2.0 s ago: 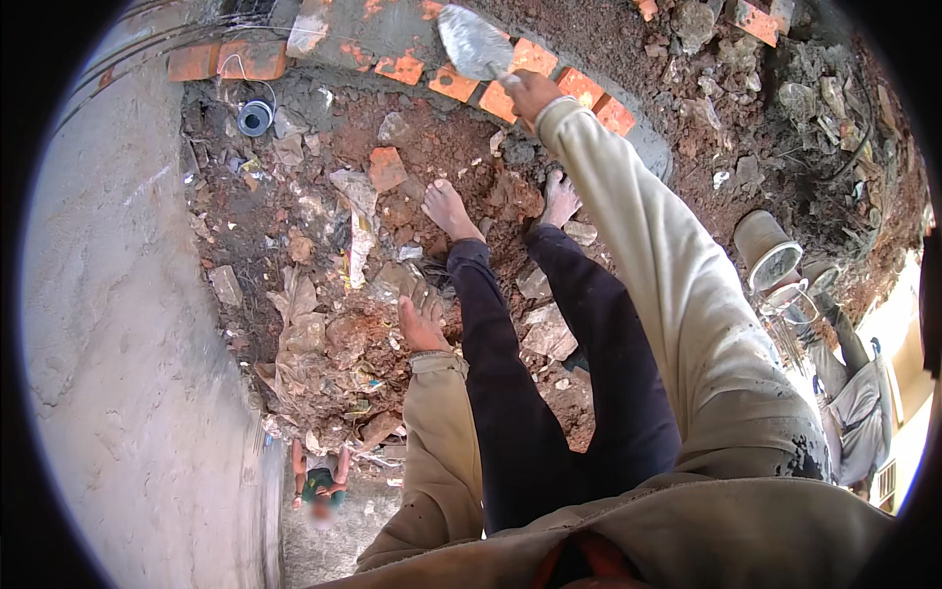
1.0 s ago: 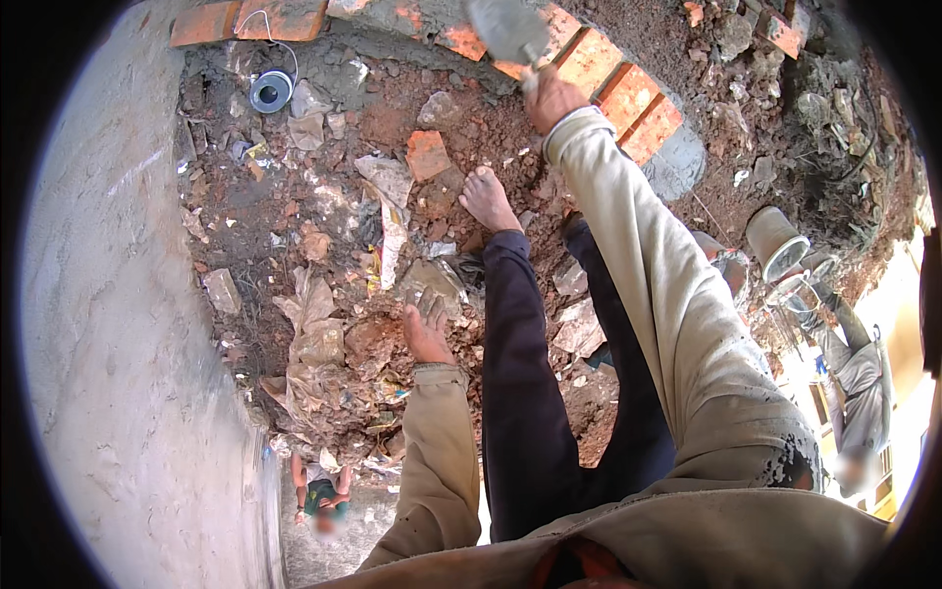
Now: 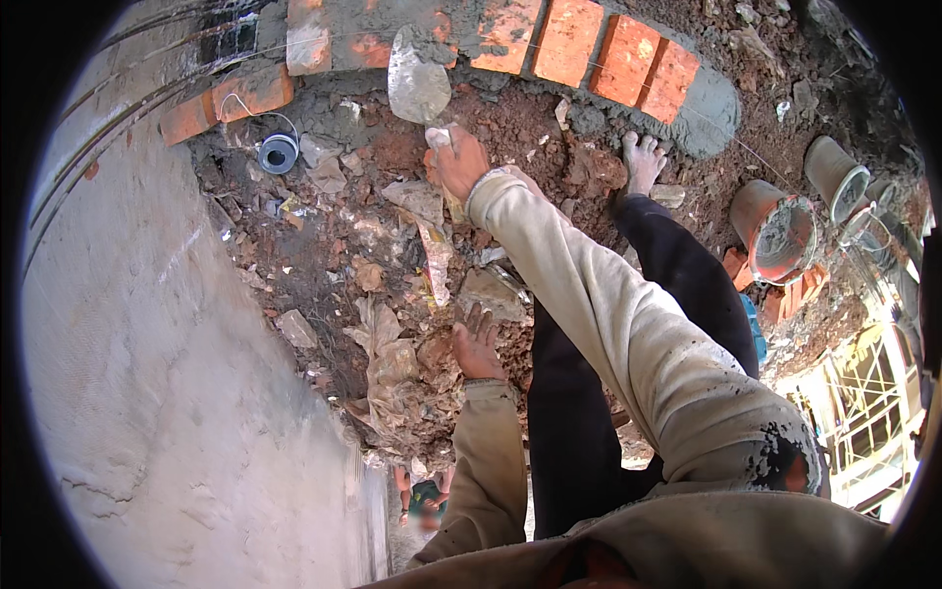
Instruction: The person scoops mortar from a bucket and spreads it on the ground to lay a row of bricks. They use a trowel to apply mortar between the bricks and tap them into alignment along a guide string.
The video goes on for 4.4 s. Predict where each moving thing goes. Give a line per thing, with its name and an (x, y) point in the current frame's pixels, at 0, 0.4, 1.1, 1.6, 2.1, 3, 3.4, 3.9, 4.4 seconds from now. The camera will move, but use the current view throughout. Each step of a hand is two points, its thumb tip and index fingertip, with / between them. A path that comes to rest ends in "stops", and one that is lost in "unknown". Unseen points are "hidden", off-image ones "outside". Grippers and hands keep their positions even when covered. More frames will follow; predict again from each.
metal trowel with wooden handle: (421, 85) (544, 94) (568, 85) (508, 47) (507, 35) (463, 23) (460, 24) (476, 23) (451, 41)
left hand: (455, 325)/(460, 306) (473, 308)/(475, 293) (461, 299)/(458, 286) (420, 305)/(425, 285) (428, 168)/(411, 169) (426, 54)/(415, 76) (413, 73)/(395, 91) (417, 206)/(413, 209) (440, 226)/(433, 227)
right hand: (432, 135)/(439, 142) (564, 146)/(567, 158) (584, 132)/(599, 129) (527, 91)/(545, 94) (542, 110)/(557, 93) (488, 71)/(510, 63) (488, 76)/(505, 77) (500, 80)/(517, 77) (470, 82)/(492, 83)

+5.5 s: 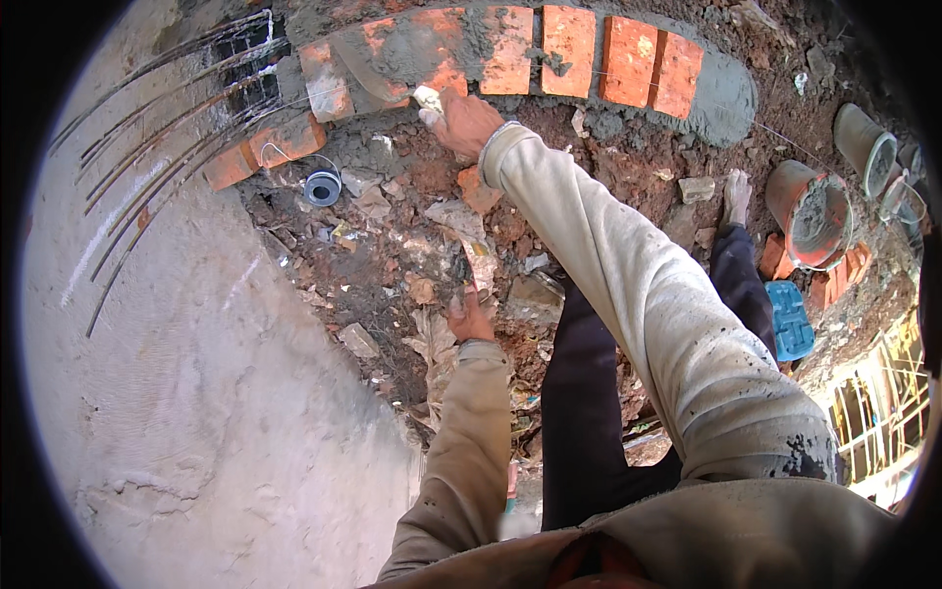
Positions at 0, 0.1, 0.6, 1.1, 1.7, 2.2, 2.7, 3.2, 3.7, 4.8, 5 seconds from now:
metal trowel with wooden handle: (377, 82) (397, 74) (559, 87) (718, 170) (807, 226) (803, 227) (789, 216) (780, 210) (785, 209) (572, 88) (536, 71)
left hand: (469, 288)/(470, 287) (474, 287)/(473, 285) (514, 271)/(512, 272) (587, 248)/(577, 248) (672, 232)/(653, 225) (676, 248)/(656, 240) (659, 269)/(643, 262) (636, 267)/(620, 260) (624, 277)/(611, 271) (506, 86)/(486, 68) (477, 103)/(467, 79)
right hand: (426, 118)/(452, 107) (452, 117)/(476, 108) (579, 124)/(591, 120) (749, 255)/(751, 225) (804, 261)/(804, 260) (806, 258)/(803, 254) (783, 247)/(780, 246) (781, 235)/(778, 242) (780, 226)/(776, 235) (617, 155)/(611, 153) (572, 128)/(563, 135)

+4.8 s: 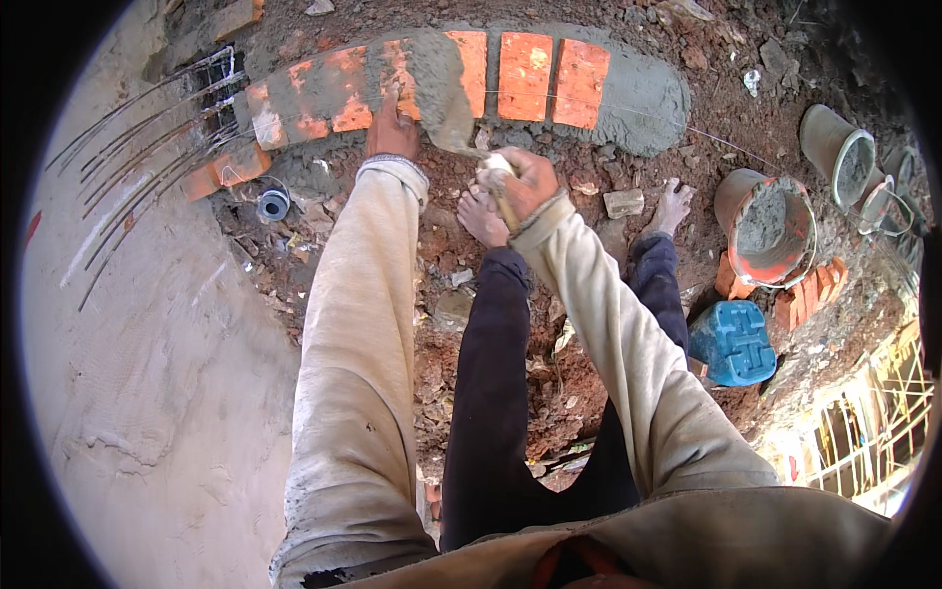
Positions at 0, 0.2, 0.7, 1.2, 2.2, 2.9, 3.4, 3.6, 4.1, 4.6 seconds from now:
metal trowel with wooden handle: (447, 110) (416, 98) (414, 85) (436, 100) (436, 104) (439, 105) (455, 71) (481, 94) (455, 70) (455, 76)
left hand: (414, 112)/(399, 96) (389, 128)/(382, 107) (394, 149)/(390, 131) (395, 147)/(389, 130) (394, 143)/(388, 125) (394, 140)/(390, 121) (396, 141)/(391, 125) (393, 143)/(388, 128) (395, 139)/(386, 124) (395, 134)/(386, 118)
right hand: (493, 170)/(491, 168) (450, 148)/(443, 155) (425, 122)/(422, 135) (456, 144)/(455, 157) (452, 146)/(450, 158) (460, 146)/(460, 159) (495, 93)/(509, 85) (536, 111)/(538, 97) (525, 87)/(517, 65) (514, 96)/(523, 84)

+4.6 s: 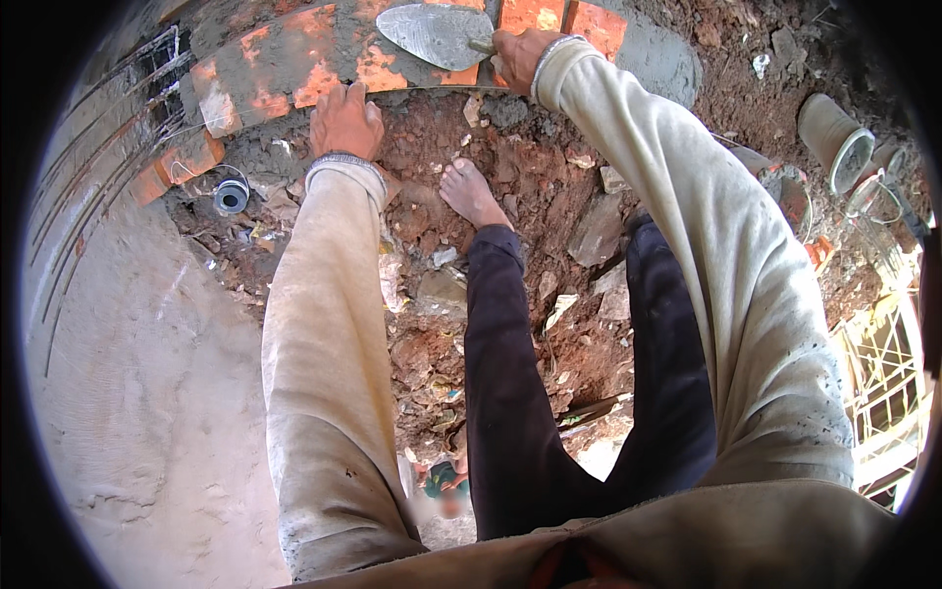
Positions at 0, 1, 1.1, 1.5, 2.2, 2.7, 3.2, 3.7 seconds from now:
metal trowel with wooden handle: (442, 37) (743, 237) (762, 260) (768, 257) (739, 209) (756, 206) (758, 228) hidden
left hand: (370, 106)/(357, 87) (398, 52)/(380, 57) (404, 61)/(380, 62) (484, 115)/(449, 100) (503, 139)/(472, 115) (490, 127)/(464, 104) (542, 151)/(517, 131) (692, 148)/(666, 130)
right hand: (514, 60)/(522, 47) (752, 304)/(747, 288) (765, 321)/(760, 311) (762, 308)/(762, 304) (736, 250)/(737, 240) (758, 252)/(762, 241) (751, 256)/(752, 258) (746, 254)/(741, 252)

